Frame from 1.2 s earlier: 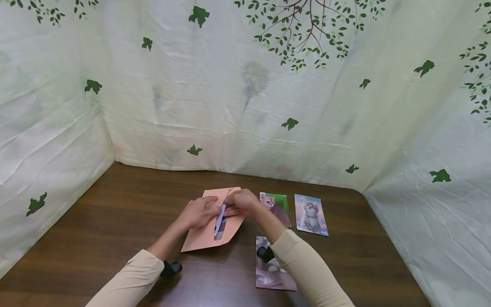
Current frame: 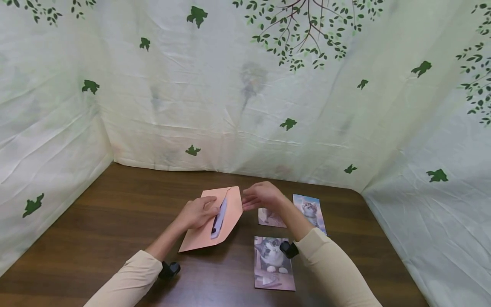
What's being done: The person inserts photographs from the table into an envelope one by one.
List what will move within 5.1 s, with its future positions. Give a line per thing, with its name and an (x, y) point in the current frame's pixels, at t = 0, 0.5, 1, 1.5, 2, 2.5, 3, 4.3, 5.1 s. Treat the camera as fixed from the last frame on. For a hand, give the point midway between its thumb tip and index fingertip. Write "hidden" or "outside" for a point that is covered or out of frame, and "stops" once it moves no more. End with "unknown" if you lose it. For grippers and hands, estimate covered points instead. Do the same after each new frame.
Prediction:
right hand: (236, 194) (263, 188) (290, 188) (308, 198) (321, 208) (323, 215) (320, 215) (316, 213) (312, 212)

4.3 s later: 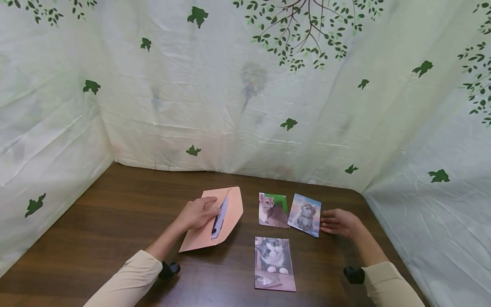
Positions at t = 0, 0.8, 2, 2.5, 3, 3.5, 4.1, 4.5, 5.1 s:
kitten photo with blue background: (305, 214) (304, 212) (305, 209) (300, 203) (289, 200) (280, 197) (262, 197) (250, 203) (241, 212)
right hand: (317, 213) (313, 212) (313, 207) (308, 201) (297, 197) (287, 196) (271, 194) (259, 198) (249, 204)

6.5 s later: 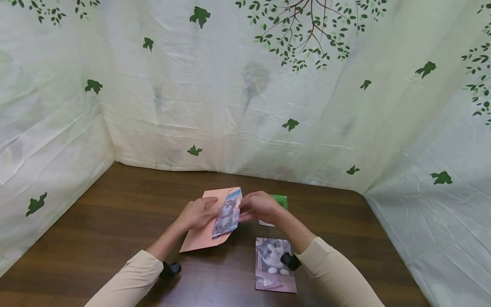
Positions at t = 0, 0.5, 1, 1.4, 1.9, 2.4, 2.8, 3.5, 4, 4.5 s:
right hand: (230, 205) (225, 207) (218, 210) (217, 211) (216, 211) (215, 211) (224, 206) (257, 192) (280, 195) (286, 201)

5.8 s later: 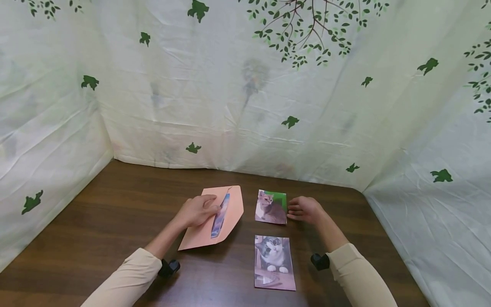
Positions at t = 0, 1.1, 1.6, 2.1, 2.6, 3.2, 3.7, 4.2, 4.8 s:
cat photo with green background: (271, 206) (263, 206) (265, 203) (268, 199) (260, 198) (265, 196) (248, 204) (236, 209) (229, 211)
right hand: (282, 203) (270, 201) (272, 198) (274, 194) (267, 192) (272, 189) (256, 195) (245, 199) (232, 201)

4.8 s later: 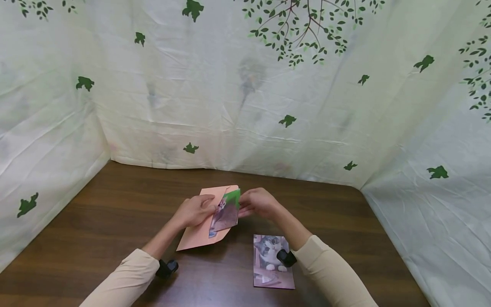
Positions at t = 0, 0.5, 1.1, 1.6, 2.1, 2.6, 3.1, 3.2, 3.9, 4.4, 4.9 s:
right hand: (230, 201) (229, 201) (220, 206) (215, 208) (215, 207) (215, 206) (230, 202) (234, 202) (268, 211) (278, 223) (281, 232)

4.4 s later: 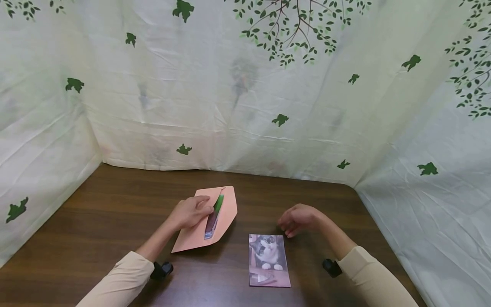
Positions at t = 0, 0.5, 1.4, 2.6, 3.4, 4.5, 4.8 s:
gray and white cat photo: (269, 260) (269, 260) (266, 256) (261, 225) (249, 202) (225, 212) (222, 213)
right hand: (272, 223) (275, 232) (273, 231) (269, 204) (261, 185) (236, 194) (230, 195)

